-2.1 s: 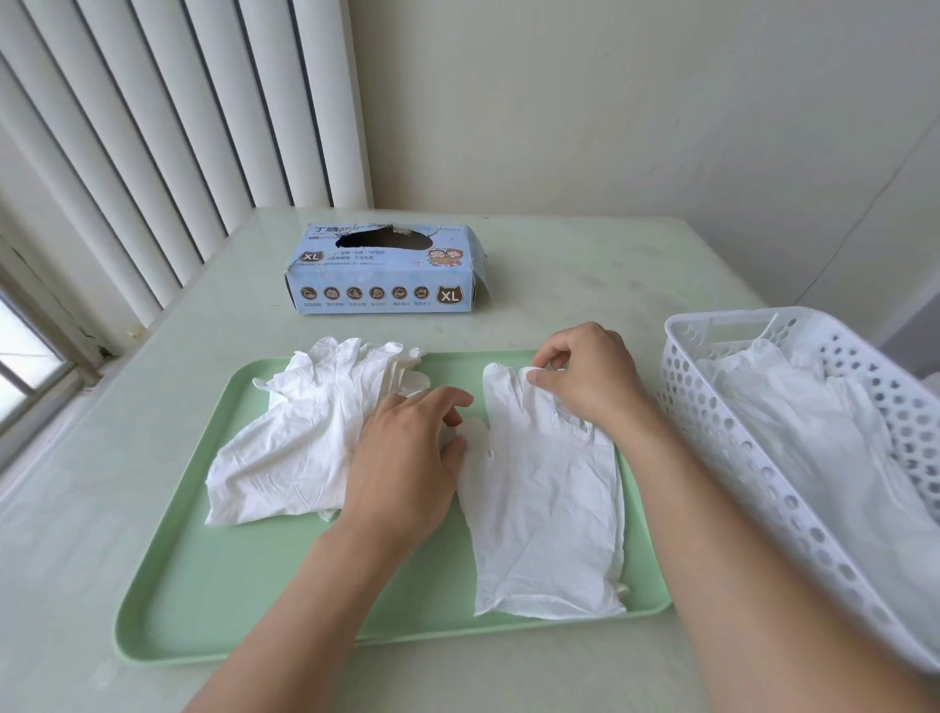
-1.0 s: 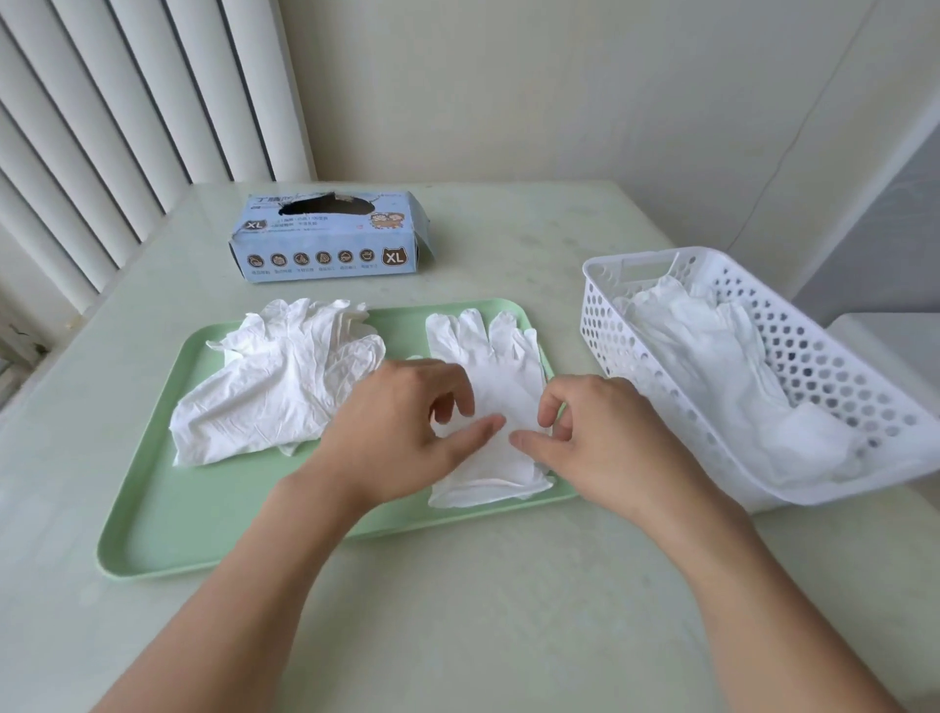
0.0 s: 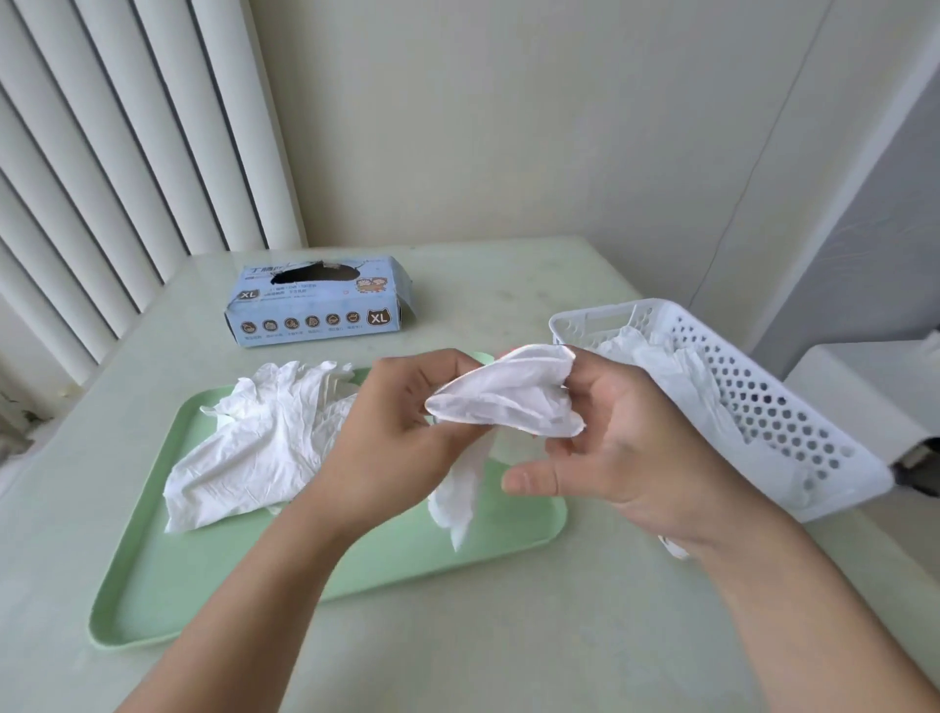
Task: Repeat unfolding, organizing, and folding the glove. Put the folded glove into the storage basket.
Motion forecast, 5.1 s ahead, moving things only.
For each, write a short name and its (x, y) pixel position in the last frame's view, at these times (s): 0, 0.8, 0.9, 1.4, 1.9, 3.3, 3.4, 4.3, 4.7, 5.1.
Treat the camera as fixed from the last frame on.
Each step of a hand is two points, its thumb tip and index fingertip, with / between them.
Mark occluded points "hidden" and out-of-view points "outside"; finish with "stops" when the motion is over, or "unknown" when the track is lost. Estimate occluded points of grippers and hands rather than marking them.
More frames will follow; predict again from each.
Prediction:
white disposable gloves, stacked pair: (492, 412) (761, 146) (759, 182) (730, 400) (699, 427) (683, 407) stops
white disposable glove: hidden hidden hidden hidden hidden hidden (267, 440) (425, 373) (417, 359) (450, 370)
left hand: (497, 402)/(486, 425) (762, 69)/(753, 84) (755, 141)/(746, 163) (734, 475)/(736, 480) (699, 462)/(656, 409) (235, 423)/(233, 398) (242, 436)/(238, 414) (297, 496)/(265, 415) (395, 353)/(406, 367) (479, 296)/(459, 304)
right hand: (508, 476)/(498, 384) (811, 60)/(794, 67) (797, 146)/(774, 146) (807, 466)/(747, 446) (707, 484)/(654, 401) (239, 481)/(237, 421) (247, 472)/(244, 433) (436, 344)/(423, 339) (447, 339)/(437, 344) (467, 319)/(464, 280)

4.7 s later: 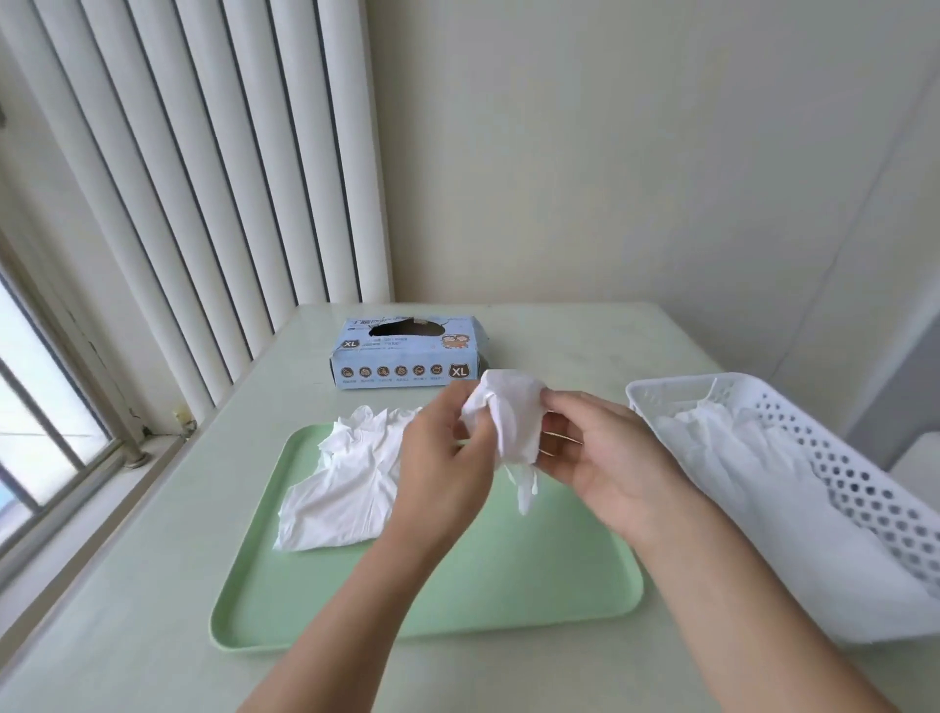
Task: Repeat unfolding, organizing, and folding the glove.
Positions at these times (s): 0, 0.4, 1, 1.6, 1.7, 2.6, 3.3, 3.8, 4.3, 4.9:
white disposable glove: (511, 419) (543, 433) (547, 461) (523, 483) (528, 508) (528, 520) stops
white disposable glove: hidden hidden hidden hidden hidden (339, 488) (337, 491) (431, 381) (464, 346) (530, 400)
left hand: (493, 412)/(499, 425) (576, 369)/(556, 375) (519, 381)/(518, 367) (526, 553)/(528, 545) (541, 616)/(528, 582) (312, 424)/(339, 432) (263, 395)/(326, 415) (406, 510)/(376, 408) (369, 453)/(323, 413) (545, 375)/(529, 386)
right hand: (536, 402)/(526, 406) (563, 389)/(562, 354) (548, 380)/(545, 344) (567, 542)/(544, 535) (565, 593)/(552, 591) (339, 515)/(345, 482) (352, 469)/(351, 479) (445, 356)/(435, 352) (481, 322)/(474, 322) (525, 411)/(564, 329)

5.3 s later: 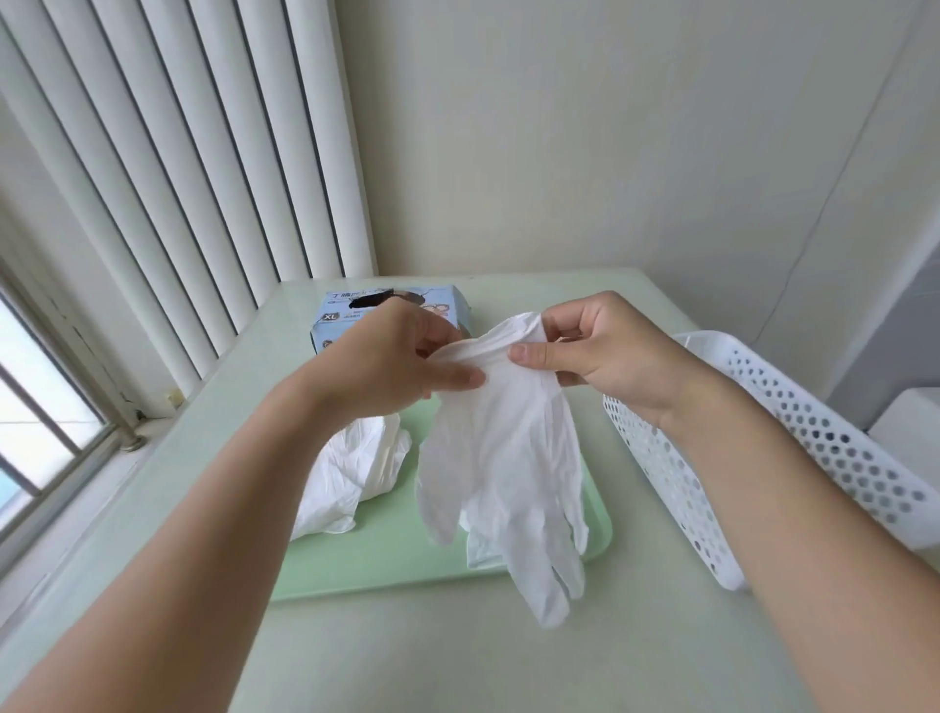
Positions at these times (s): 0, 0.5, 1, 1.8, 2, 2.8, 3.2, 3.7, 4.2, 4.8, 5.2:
white disposable glove: (507, 448) (498, 343) (494, 445) (498, 495) (494, 494) (498, 489) (498, 486) (493, 487) (499, 486) (503, 477) (506, 475)
left hand: (481, 383)/(474, 380) (475, 360)/(472, 361) (487, 489)/(485, 490) (436, 449)/(427, 430) (415, 463)/(420, 437) (475, 484)/(459, 446) (480, 496)/(467, 443) (454, 462)/(442, 473) (447, 454)/(442, 464) (490, 495)/(442, 448) (518, 530)/(494, 484)
right hand: (513, 359)/(522, 365) (524, 366)/(529, 367) (545, 503)/(540, 506) (450, 448)/(460, 434) (441, 457)/(450, 450) (463, 433)/(457, 403) (457, 436)/(452, 420) (459, 438)/(450, 416) (473, 429)/(471, 411) (511, 409)/(522, 364) (540, 411)/(535, 416)

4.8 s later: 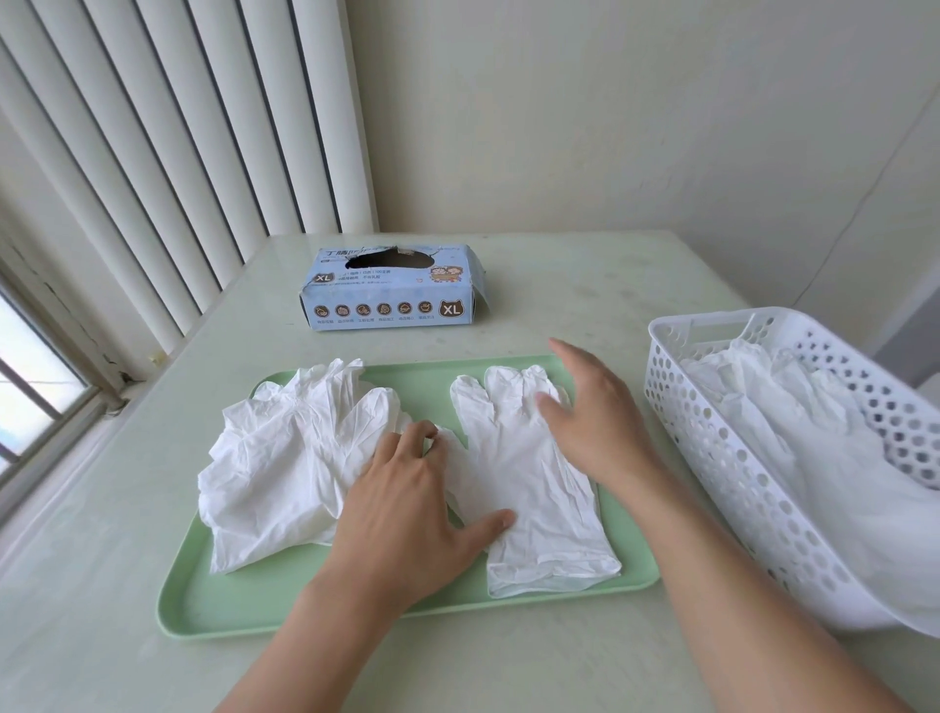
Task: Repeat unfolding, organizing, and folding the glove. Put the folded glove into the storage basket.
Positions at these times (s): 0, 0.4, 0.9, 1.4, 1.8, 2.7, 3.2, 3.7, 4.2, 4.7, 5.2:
white disposable glove: hidden hidden hidden hidden hidden (812, 482) outside (934, 344) hidden hidden hidden
white disposable glove: (529, 478) (533, 476) (530, 484) (536, 483) (536, 484) (855, 480) outside outside outside (843, 468) (852, 469)
left hand: (517, 506)/(456, 442) (554, 553)/(520, 488) (560, 540)/(508, 484) (541, 581)/(506, 562) (592, 621)/(503, 559) (865, 231)/(860, 233) outside (894, 375)/(810, 387) outside/(872, 591) (833, 492)/(740, 435) (833, 481)/(791, 428)
right hand: (538, 395)/(551, 342) (571, 398)/(565, 403) (529, 418)/(553, 429) (565, 545)/(595, 492) (576, 532)/(566, 472) (928, 287)/(853, 269) outside outside outside (854, 555)/(775, 369) (862, 575)/(736, 394)

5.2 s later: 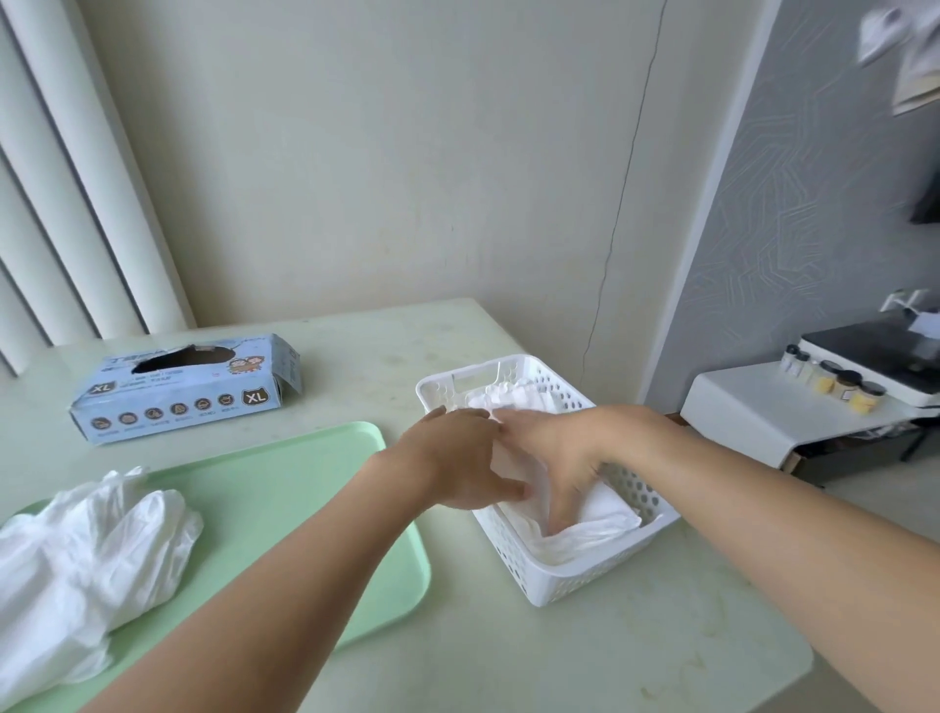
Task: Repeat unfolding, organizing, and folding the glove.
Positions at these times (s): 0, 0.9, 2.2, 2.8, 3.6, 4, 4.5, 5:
white disposable glove: (536, 470) (457, 455) (457, 455) (457, 455) (457, 455) (457, 455) hidden hidden
white disposable glove: hidden outside (137, 433) (231, 454) (274, 530) (277, 547) (265, 592) (265, 592)
white disposable glove: hidden hidden hidden hidden (93, 562) (93, 562) (127, 554) (204, 513)
left hand: (531, 482)/(514, 448) outside (204, 416)/(200, 395) (216, 437)/(221, 389) (281, 635)/(287, 618) (230, 565)/(224, 585) outside/(23, 503) (196, 581)/(175, 476)
right hand: (557, 549)/(481, 429) (11, 663)/(27, 598) (182, 381)/(172, 423) (254, 419)/(239, 398) (314, 615)/(325, 605) (243, 584)/(251, 521) (94, 559)/(100, 554) (187, 476)/(152, 481)

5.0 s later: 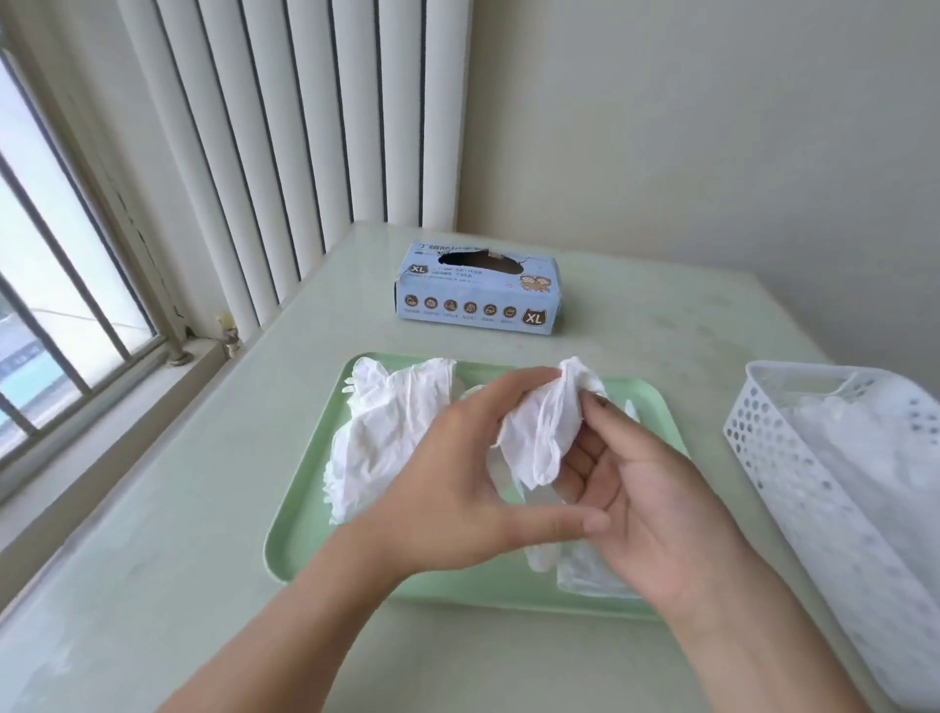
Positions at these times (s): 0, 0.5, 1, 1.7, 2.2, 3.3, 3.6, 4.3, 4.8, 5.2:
white disposable glove: (587, 559) (587, 559) (587, 559) (587, 559) hidden hidden hidden hidden hidden (773, 485)
white disposable glove: (543, 426) (666, 457) (682, 276) (596, 469) (597, 502) (597, 495) (593, 493) (593, 491) (593, 481) (701, 456)
left hand: (589, 506)/(558, 386) (729, 402)/(723, 417) (696, 229)/(702, 173) (602, 549)/(607, 549) (603, 530)/(544, 476) (607, 545)/(565, 443) (614, 553)/(557, 457) (623, 547)/(563, 449) (672, 633)/(600, 563) (700, 482)/(674, 484)
right hand: (576, 392)/(537, 384) (720, 461)/(703, 432) (759, 230)/(767, 206) (656, 560)/(660, 550) (562, 410)/(601, 423) (602, 379)/(620, 373) (596, 378)/(602, 380) (627, 393)/(628, 385) (625, 551)/(630, 498) (770, 426)/(765, 406)

